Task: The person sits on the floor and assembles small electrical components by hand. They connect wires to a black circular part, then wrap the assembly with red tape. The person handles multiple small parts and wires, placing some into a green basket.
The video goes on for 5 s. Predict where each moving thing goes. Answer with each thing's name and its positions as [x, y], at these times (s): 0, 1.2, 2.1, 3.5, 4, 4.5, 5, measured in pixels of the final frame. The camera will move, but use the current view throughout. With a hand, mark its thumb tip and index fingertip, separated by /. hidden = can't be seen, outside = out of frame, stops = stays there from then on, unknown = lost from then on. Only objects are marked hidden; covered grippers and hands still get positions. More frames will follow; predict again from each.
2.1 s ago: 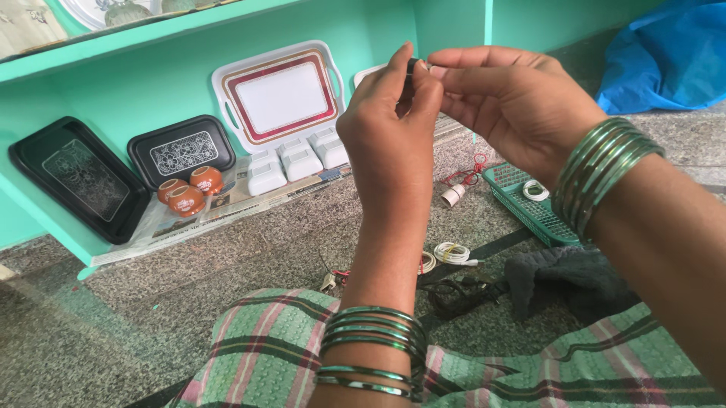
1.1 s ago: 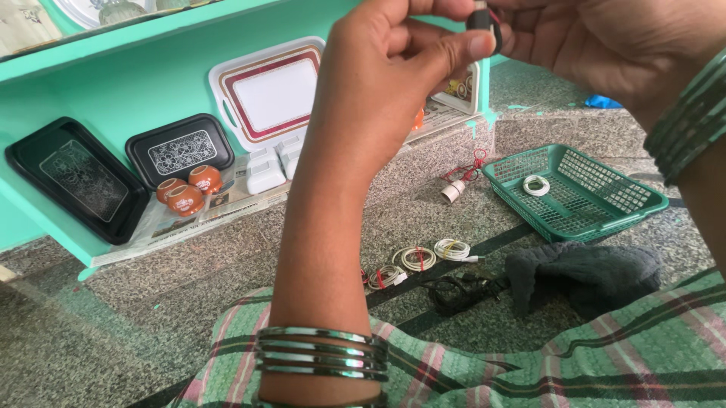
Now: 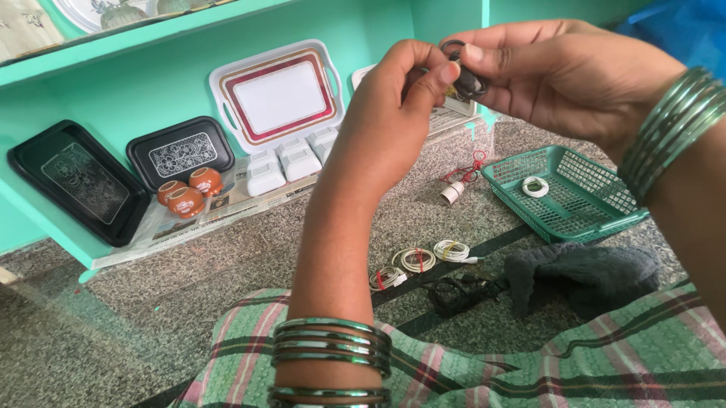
coiled black cable with red band: [463, 71] [440, 73] [436, 61] [455, 50] [458, 45] [445, 59] [450, 59]
left hand: [458, 67]/[444, 80] [436, 86]/[424, 88] [426, 78]/[419, 71] [456, 72]/[437, 67] [457, 73]/[444, 63] [425, 48]/[421, 25] [431, 53]/[429, 41]
right hand: [480, 49]/[451, 49] [471, 75]/[458, 56] [463, 67]/[457, 60] [479, 59]/[518, 25] [477, 58]/[507, 50] [479, 49]/[464, 54] [480, 46]/[465, 48]

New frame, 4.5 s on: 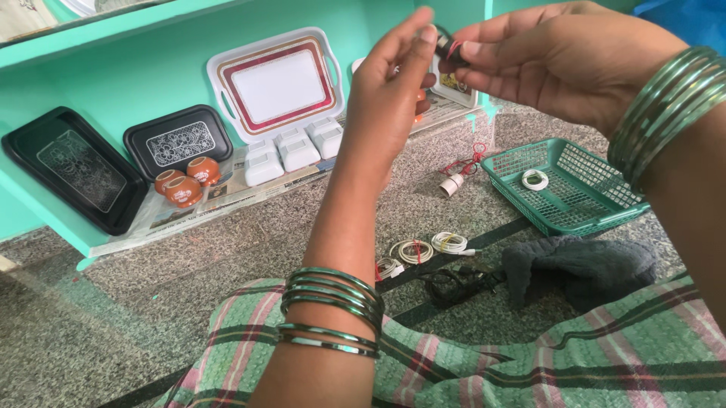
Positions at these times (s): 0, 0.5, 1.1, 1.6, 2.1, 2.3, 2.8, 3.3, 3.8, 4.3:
coiled black cable with red band: [449, 49] [455, 48] [461, 46] [464, 45] [471, 32] [476, 33] [474, 28] [465, 42] [465, 48] [462, 34]
left hand: [430, 37]/[426, 14] [435, 42]/[433, 31] [440, 42]/[439, 23] [448, 38]/[447, 13] [445, 24]/[448, 4] [450, 22]/[454, 6] [446, 29]/[445, 7] [435, 33]/[441, 19] [444, 31]/[450, 27] [443, 26]/[446, 14]
right hand: [485, 39]/[469, 44] [486, 35]/[470, 38] [490, 26]/[478, 41] [488, 33]/[477, 52] [498, 10]/[485, 14] outside/[504, 10] [507, 10]/[485, 18] [493, 37]/[477, 35] [494, 28]/[478, 41] [496, 11]/[475, 20]

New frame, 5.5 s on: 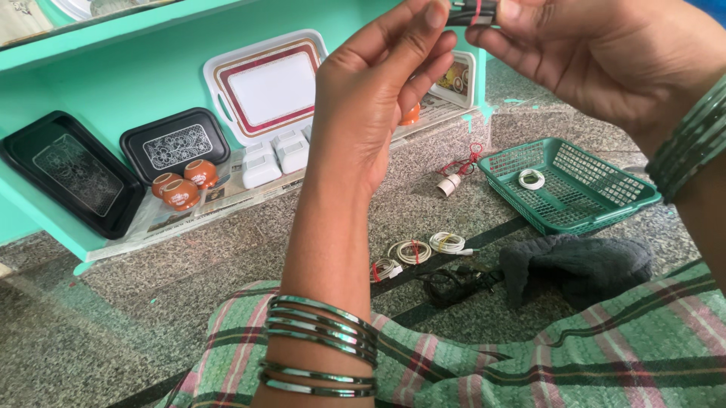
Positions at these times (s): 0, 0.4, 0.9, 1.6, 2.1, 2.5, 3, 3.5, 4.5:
coiled black cable with red band: [473, 11] [453, 28] [450, 49] [417, 87] [403, 130] [399, 130] [425, 138] [470, 177] [448, 211]
left hand: [433, 22]/[439, 5] [433, 49]/[424, 12] [432, 62]/[420, 27] [404, 87]/[403, 50] [389, 116]/[394, 123] [385, 118]/[391, 122] [410, 134]/[415, 136] [299, 259]/[281, 264] [298, 280]/[291, 290]
right hand: [509, 7]/outside [504, 19]/[492, 4] [506, 27]/[482, 34] [443, 71]/[428, 90] [428, 107]/[413, 125] [416, 111]/[405, 123] [437, 122]/[429, 125] [484, 182]/[474, 178] [468, 205]/[459, 207]

